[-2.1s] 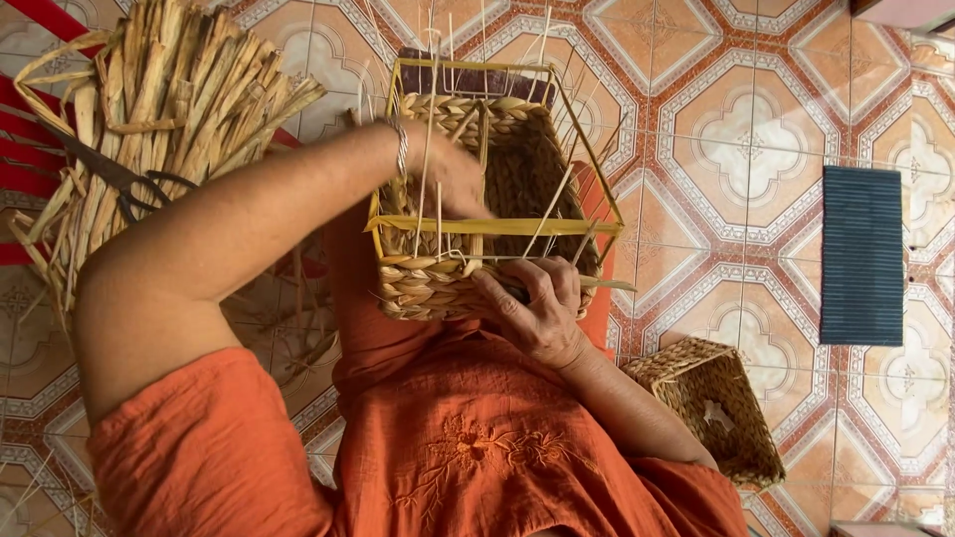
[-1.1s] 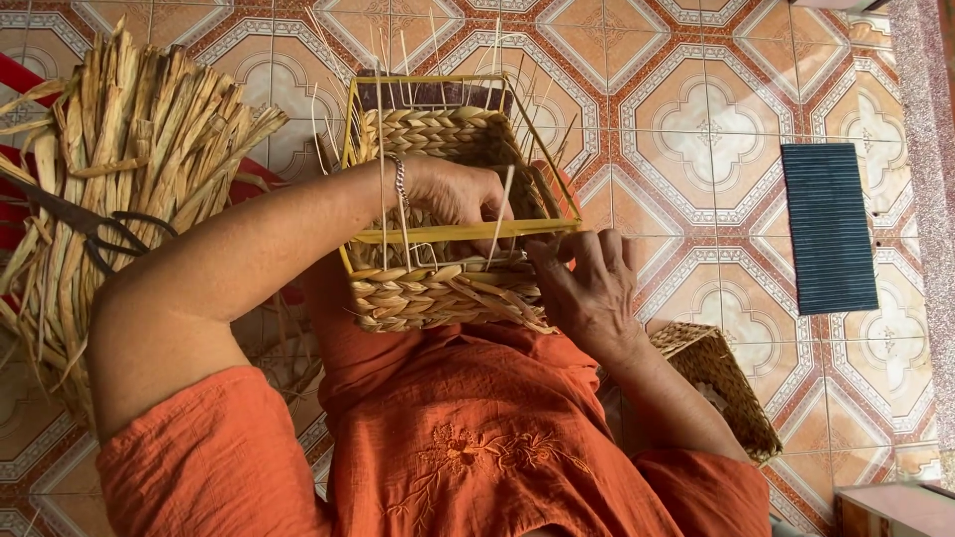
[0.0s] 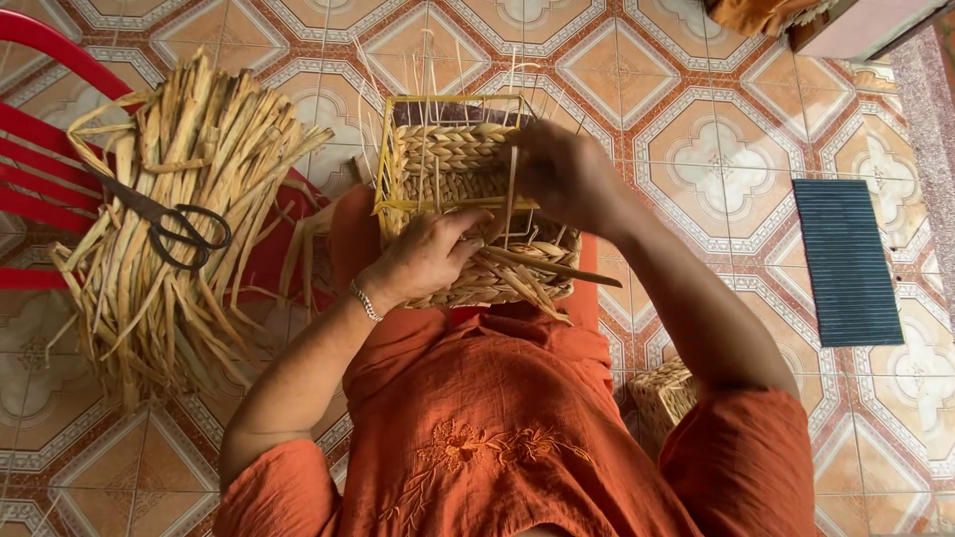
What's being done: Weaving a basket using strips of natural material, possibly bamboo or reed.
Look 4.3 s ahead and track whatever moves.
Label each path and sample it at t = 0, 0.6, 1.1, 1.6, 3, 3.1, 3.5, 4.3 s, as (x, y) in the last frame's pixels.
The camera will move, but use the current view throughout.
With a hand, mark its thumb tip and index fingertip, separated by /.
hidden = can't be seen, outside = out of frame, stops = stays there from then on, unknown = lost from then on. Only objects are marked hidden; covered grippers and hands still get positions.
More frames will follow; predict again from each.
partly woven basket with yellow frame: (470, 201) (470, 190) (466, 192) (467, 189) (468, 190) (467, 192) (473, 182) (470, 192)
long pale reed strip: (512, 179) (673, 269) (549, 260) (577, 271) (587, 267) (583, 266) (567, 270) (588, 248)
left hand: (479, 245)/(493, 226) (478, 231)/(490, 228) (470, 231)/(465, 234) (489, 227)/(497, 224) (483, 254)/(484, 250) (481, 246)/(484, 248) (499, 221)/(496, 206) (509, 208)/(504, 220)
right hand: (520, 169)/(508, 143) (610, 254)/(613, 256) (567, 263)/(585, 249) (488, 310)/(509, 259) (524, 244)/(537, 233) (523, 238)/(540, 239) (515, 252)/(543, 249) (534, 273)/(538, 250)

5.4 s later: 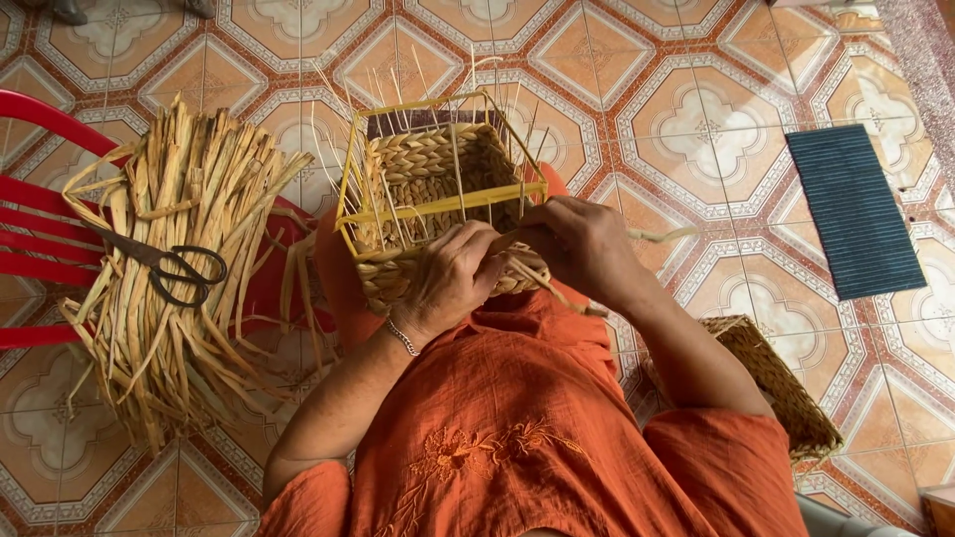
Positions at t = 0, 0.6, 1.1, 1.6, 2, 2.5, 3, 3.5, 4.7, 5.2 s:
long pale reed strip: (604, 233) (585, 246) (608, 239) (603, 246) (572, 303) (566, 310) (583, 316) (671, 234) (394, 188) (426, 207)
left hand: (505, 258)/(500, 242) (492, 241)/(479, 249) (503, 222)/(496, 216) (502, 265)/(523, 220) (517, 255)/(514, 222) (513, 248)/(504, 242) (523, 227)/(524, 193) (533, 250)/(534, 223) (470, 264)/(480, 262) (337, 236)/(337, 242)
right hand: (520, 232)/(528, 228) (518, 243)/(545, 241) (527, 271)/(544, 243) (535, 250)/(534, 239) (534, 235)/(542, 228) (531, 235)/(553, 230) (536, 263)/(552, 227) (552, 230)/(546, 223) (540, 193)/(563, 191) (544, 201)/(546, 200)

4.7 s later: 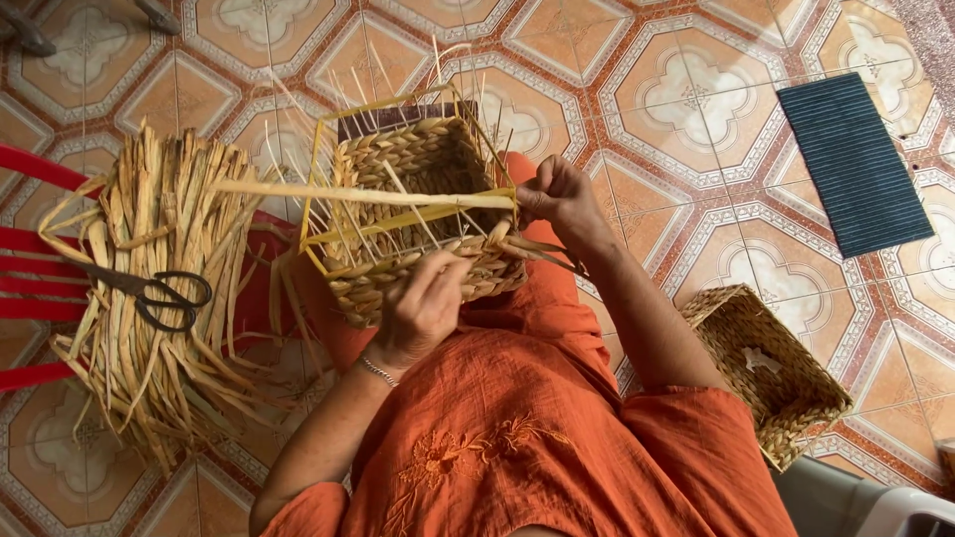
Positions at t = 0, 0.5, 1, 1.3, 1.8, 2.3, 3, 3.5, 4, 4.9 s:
partly woven basket with yellow frame: (418, 209) (412, 214) (408, 209) (411, 207) (408, 209) (399, 213) (402, 208) (406, 213) (400, 215) (397, 215)
long pale reed strip: (373, 195) (408, 212) (497, 195) (567, 158) (673, 177) (343, 319) (339, 316) (382, 350) (456, 381) (504, 355)
left hand: (455, 266)/(464, 263) (319, 248)/(321, 254) (309, 247)/(316, 252) (312, 244)/(314, 252) (407, 269)/(404, 264) (468, 249)/(480, 229) (465, 248)/(479, 229) (463, 253)/(472, 244) (493, 286)/(499, 266) (497, 222)/(482, 189)
right hand: (522, 187)/(545, 184) (527, 195)/(527, 194) (562, 175)/(554, 185) (601, 143)/(585, 160) (665, 162)/(662, 164) (503, 305)/(506, 305) (510, 248)/(503, 217) (524, 231)/(518, 231) (514, 204)/(507, 203) (499, 216)/(490, 225)

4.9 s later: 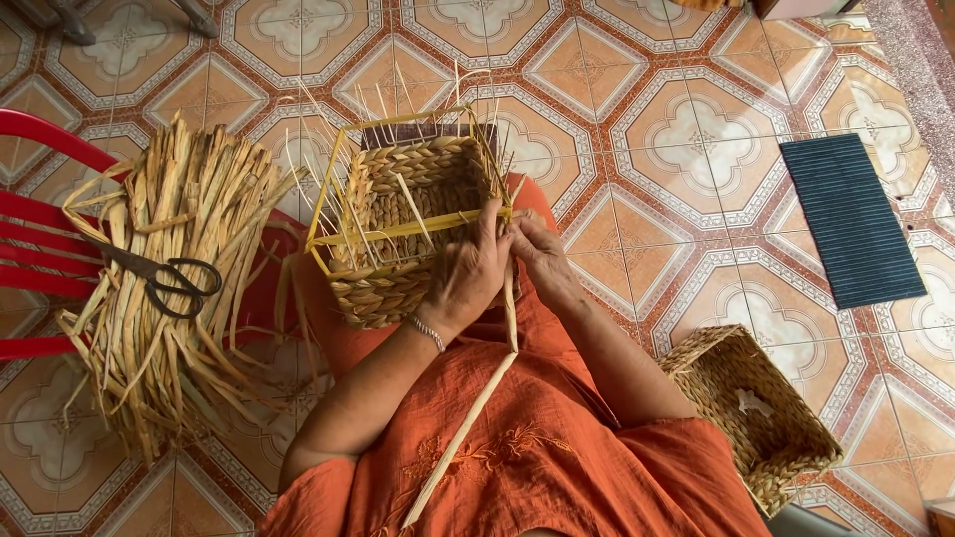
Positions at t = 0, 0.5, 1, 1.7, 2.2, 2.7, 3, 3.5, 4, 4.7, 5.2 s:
partly woven basket with yellow frame: (410, 221) (415, 218) (405, 221) (409, 223) (401, 212) (402, 213) (399, 209) (408, 204) (410, 197) (401, 196) (397, 200)
black scissors: (152, 272) (152, 272) (152, 272) (152, 272) (135, 266) (124, 236) (136, 228) (134, 223) (106, 202) (97, 203) (111, 217)
long pale reed strip: (504, 365) (509, 362) (535, 360) (527, 351) (515, 343) (516, 342) (510, 339) (513, 289) (509, 283) (501, 304) (503, 327)
tan reed strip: hidden hidden hidden hidden hidden hidden hidden hidden hidden (148, 172) (122, 234)
left hand: (508, 235)/(497, 202) (487, 267)/(484, 235) (510, 268)/(504, 263) (220, 227)/(225, 223) (211, 233)/(196, 219) (135, 150)/(106, 132) (149, 230)/(145, 214) (175, 231)/(154, 220) (145, 210)/(128, 188) (153, 187)/(143, 172) (123, 218)/(122, 218)
right hand: (509, 230)/(499, 238) (513, 228)/(517, 209) (513, 230)/(523, 226) (507, 227)/(517, 227) (510, 225)/(515, 226) (510, 228)/(517, 227) (506, 223)/(513, 224) (515, 210)/(522, 217) (515, 205)/(523, 213) (506, 208)/(513, 211) (500, 212)/(511, 216)

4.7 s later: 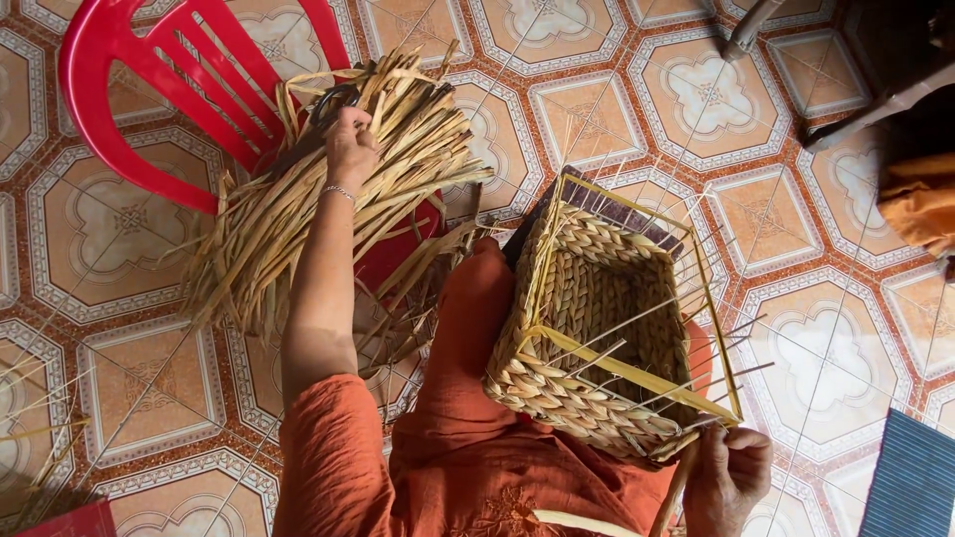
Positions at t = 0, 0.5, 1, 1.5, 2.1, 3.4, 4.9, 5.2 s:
partly woven basket with yellow frame: (604, 325) (609, 339) (614, 366) (643, 402) (652, 402) (656, 412) (647, 408) (657, 410)
black scissors: (316, 128) (322, 156) stops
long pale reed strip: (660, 522) outside outside outside outside (611, 530) (583, 489) (592, 483)
tan reed strip: (373, 122) (319, 170) (532, 354) outside (580, 461) (559, 428) (531, 440) (531, 466)
left hand: (367, 137)/(370, 120) (329, 157)/(327, 155) (515, 369)/(513, 346) outside (683, 474)/(690, 470) (616, 464)/(626, 451) (661, 449)/(674, 427) (676, 483)/(668, 471)
right hand: (721, 434)/(728, 445) (721, 444)/(730, 458) (704, 457)/(726, 466) (710, 470)/(721, 480) (693, 509)/(720, 511) (690, 497)/(692, 481) (690, 493)/(707, 487) (689, 481)/(709, 483)

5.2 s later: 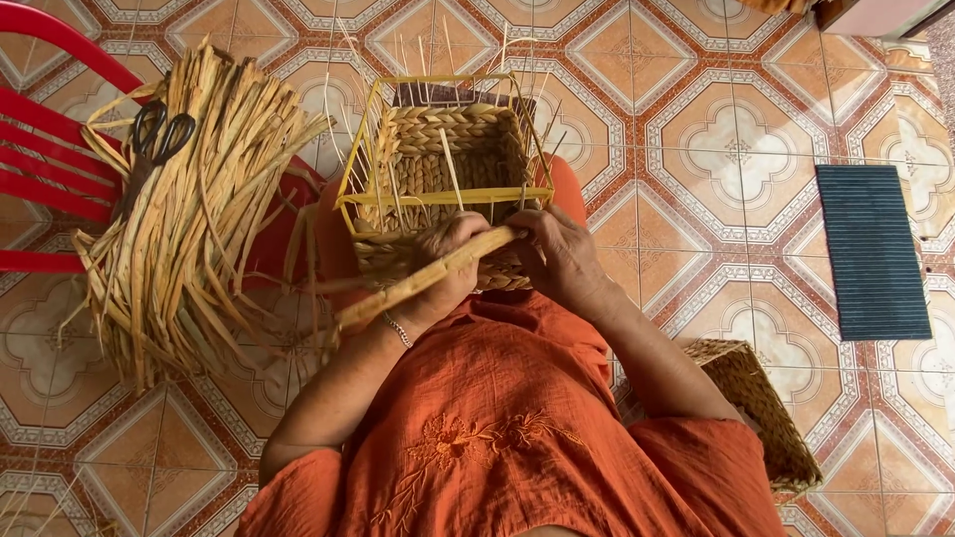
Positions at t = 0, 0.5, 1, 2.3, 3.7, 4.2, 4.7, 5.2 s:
long pale reed strip: (430, 274) (406, 238) (418, 226) (452, 265) (392, 240) (373, 235) (368, 259) (372, 254)
tan reed strip: (366, 282) (368, 249) (457, 268) (467, 280) (374, 327) (352, 369) (448, 315) (450, 313)
left hand: (496, 238)/(487, 234) (488, 259)/(489, 259) (452, 239)/(441, 212) (456, 253)/(448, 252) (490, 226)/(480, 203) (472, 284)/(477, 267) (436, 235)/(433, 236) (456, 236)/(463, 222)
right hand: (516, 237)/(516, 223) (499, 237)/(501, 226) (499, 245)/(495, 221) (512, 219)/(511, 223) (500, 239)/(502, 233) (478, 234)/(485, 228) (479, 233)/(482, 230) (488, 225)/(497, 224)

